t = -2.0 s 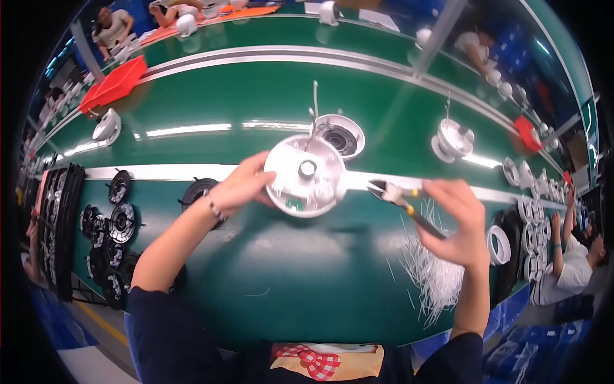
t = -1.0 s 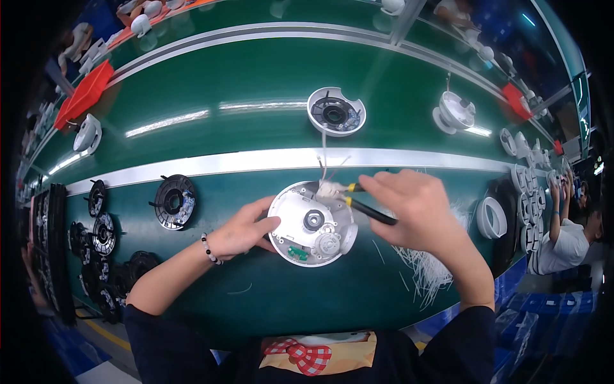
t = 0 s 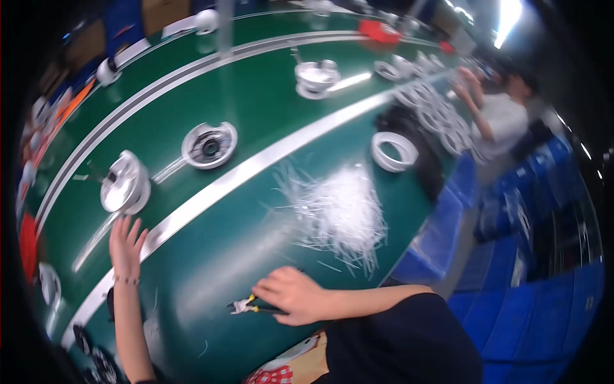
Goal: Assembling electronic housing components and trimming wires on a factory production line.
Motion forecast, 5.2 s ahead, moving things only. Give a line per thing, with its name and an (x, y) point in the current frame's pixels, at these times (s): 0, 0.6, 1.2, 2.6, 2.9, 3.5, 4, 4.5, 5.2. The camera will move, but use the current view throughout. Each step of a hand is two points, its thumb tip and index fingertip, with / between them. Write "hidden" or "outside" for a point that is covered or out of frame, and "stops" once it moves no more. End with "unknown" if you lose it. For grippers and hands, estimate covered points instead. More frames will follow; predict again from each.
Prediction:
black and yellow cutting pliers: (253, 306) (242, 320) stops
white plastic ring cover: (393, 152) (393, 158) (189, 255) (109, 281) (97, 278) (91, 292) (92, 301) (87, 307) (90, 261)
black disc with circuit board: (113, 302) (113, 302) (108, 324) (101, 296) (81, 297) (91, 300) (87, 308) (81, 313) (87, 267)
left hand: (116, 221)/(121, 216) (75, 280)/(74, 271) (113, 306)/(100, 290) (105, 273)/(115, 259) (79, 288)/(103, 258) (88, 276)/(104, 256) (87, 277)/(100, 261) (82, 276)/(94, 268) (77, 259)/(86, 242)
right hand: (279, 314)/(258, 289) (384, 164)/(386, 163) (220, 258)/(236, 246) (115, 297)/(124, 231) (113, 296)/(109, 226) (117, 307)/(96, 238) (119, 319)/(89, 256) (115, 326)/(81, 268) (114, 296)/(97, 243)

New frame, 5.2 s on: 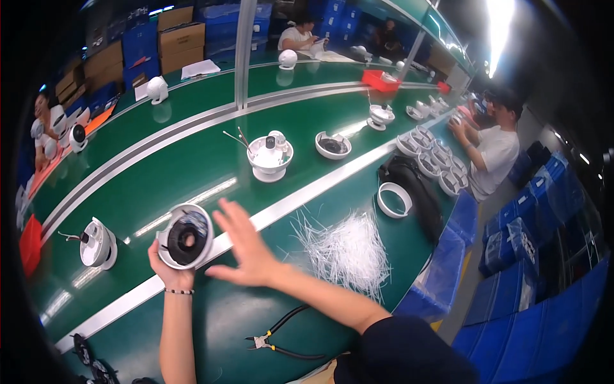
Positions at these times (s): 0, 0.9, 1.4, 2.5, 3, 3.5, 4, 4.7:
white plastic ring cover: (185, 236) (182, 205) stops
black disc with circuit board: (187, 238) (182, 205) stops
white plastic ring cover: (394, 200) (334, 186) (255, 288) (185, 302) (177, 313) (157, 328) stops
black disc with circuit board: outside outside outside (168, 318) (162, 324) (149, 332) stops
left hand: (154, 240)/(170, 224) (80, 271)/(80, 266) outside/(132, 380) (139, 321)/(159, 299) (131, 324)/(156, 302) (125, 332)/(141, 309) (128, 324)/(145, 305) (126, 322)/(138, 311)
right hand: (216, 269)/(221, 211) (338, 226)/(336, 224) (242, 309)/(230, 292) (175, 343)/(167, 278) (169, 352)/(156, 286) (170, 361)/(137, 301) (170, 361)/(139, 302) unknown

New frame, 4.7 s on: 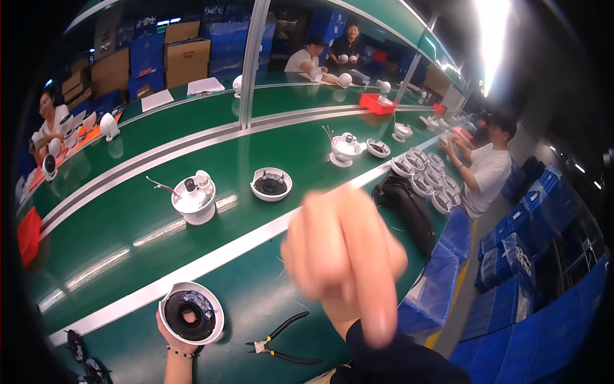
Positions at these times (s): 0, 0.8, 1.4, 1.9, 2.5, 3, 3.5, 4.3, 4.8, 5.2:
black and yellow cutting pliers: (274, 346) (274, 346) (274, 346) (274, 346) (274, 346) (274, 346) (256, 350) (316, 304) (262, 306) (261, 302)
white plastic ring cover: (192, 313) (180, 294) (179, 280) (169, 285) (136, 287) (168, 254) (229, 200) stops
black disc with circuit board: (190, 315) (182, 295) (182, 282) (173, 285) (137, 287) (168, 255) (229, 201) stops
white housing with wires: (194, 198) (194, 198) (194, 198) (194, 198) (194, 198) (194, 198) (194, 198) (237, 305) (235, 325) (236, 325)
left hand: (161, 304)/(180, 292) (159, 284)/(182, 270) (157, 268)/(190, 251) (154, 267)/(185, 252) (126, 273)/(145, 255) (147, 241)/(161, 244) (216, 178)/(206, 174) (213, 308)/(210, 284) (227, 324)/(228, 317) (226, 320)/(226, 316)
right hand: (354, 308)/(387, 334) (197, 325)/(182, 245) (193, 316)/(186, 235) (185, 311)/(181, 246) (160, 248)/(168, 242) (230, 307)/(223, 275) (276, 368)/(261, 339) (341, 322)/(312, 293) (299, 310)/(264, 292) (291, 305)/(262, 291)

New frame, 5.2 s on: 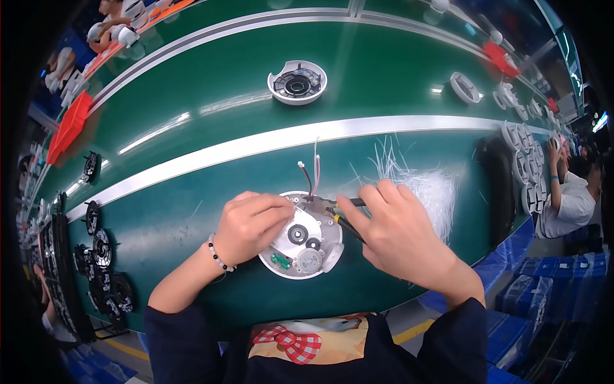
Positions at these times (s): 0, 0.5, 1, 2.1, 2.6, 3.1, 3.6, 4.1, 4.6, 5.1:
black and yellow cutting pliers: (342, 213) (332, 209) (371, 272) (260, 279) (261, 270) (245, 273) stops
white housing with wires: (299, 235) (294, 233) (292, 243) (212, 85) (240, 84) stops
black disc with circuit board: (90, 166) (90, 166) (90, 166) (90, 166) (120, 144) (130, 141) (148, 164) (130, 252) (125, 259) (125, 259)
left hand: (287, 217)/(289, 213) (283, 211)/(284, 206) (304, 177)/(327, 168) (212, 96)/(226, 88) (119, 144)/(114, 147) (121, 146)/(122, 147) (141, 173)/(148, 153) (138, 254)/(123, 250) (181, 347)/(171, 345) (179, 320)/(171, 321)
right hand: (373, 230)/(349, 199) (367, 225)/(341, 196) (388, 292)/(368, 252) (283, 293)/(266, 265) (278, 291)/(266, 262) (266, 302)/(261, 272) (282, 288)/(279, 266) (275, 300)/(260, 287) (237, 322)/(203, 310) (200, 317)/(180, 307)

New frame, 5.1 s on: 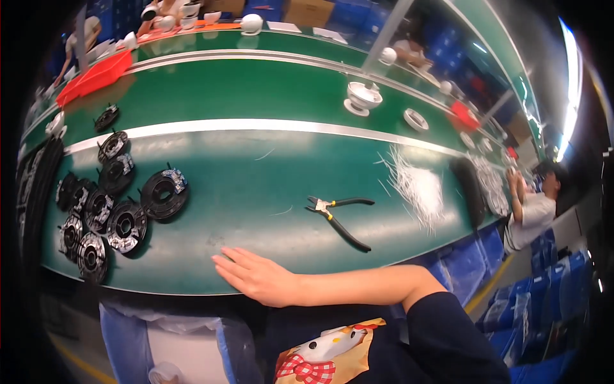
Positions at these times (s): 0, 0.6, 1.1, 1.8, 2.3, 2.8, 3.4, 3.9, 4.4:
stack of white ring covers: (166, 374) (181, 367) (169, 340) (464, 184) (466, 182) (465, 180) (463, 179) stops
stack of white ring covers: hidden hidden hidden hidden hidden hidden outside outside (299, 342)
left hand: (155, 331)/(143, 330) (201, 342)/(189, 341) (154, 352)/(138, 333) (446, 162)/(441, 167) (461, 180)/(451, 176) (161, 290)/(140, 278) outside (182, 375)/(184, 348) (180, 268)/(216, 242)
right hand: (247, 284)/(226, 265) (236, 285)/(216, 265) (243, 309)/(213, 271) (479, 195)/(463, 185) (473, 203)/(468, 198) (459, 177)/(477, 169) (198, 264)/(160, 262) (178, 280)/(160, 265) (177, 306)/(153, 279)

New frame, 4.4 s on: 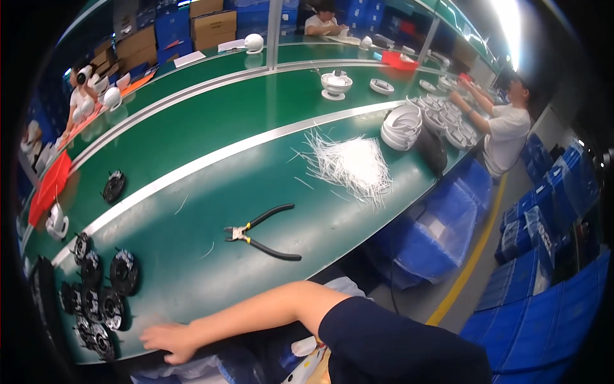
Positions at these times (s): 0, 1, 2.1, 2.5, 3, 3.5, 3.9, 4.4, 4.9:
stack of white ring covers: (301, 356) (365, 119) (359, 116) stops
stack of white ring covers: hidden hidden outside outside outside (403, 179) (423, 159) (414, 153) (414, 153)
black disc with circuit board: (113, 186) (113, 186) (113, 186) (113, 186) (113, 186) (113, 186) (113, 186) (113, 186) (200, 143)
left hand: (159, 331)/(180, 298) (346, 124)/(343, 121) outside outside (171, 370)/(166, 362) (389, 164)/(386, 168) (409, 158)/(398, 150) (332, 171)/(327, 137) outside
right hand: (175, 362)/(149, 347) (388, 110)/(386, 113) (155, 328)/(132, 339) (151, 341)/(132, 343) (161, 370)/(142, 354) (443, 186)/(415, 168) (450, 153)/(434, 147) (441, 143)/(448, 134) (200, 151)/(195, 141)

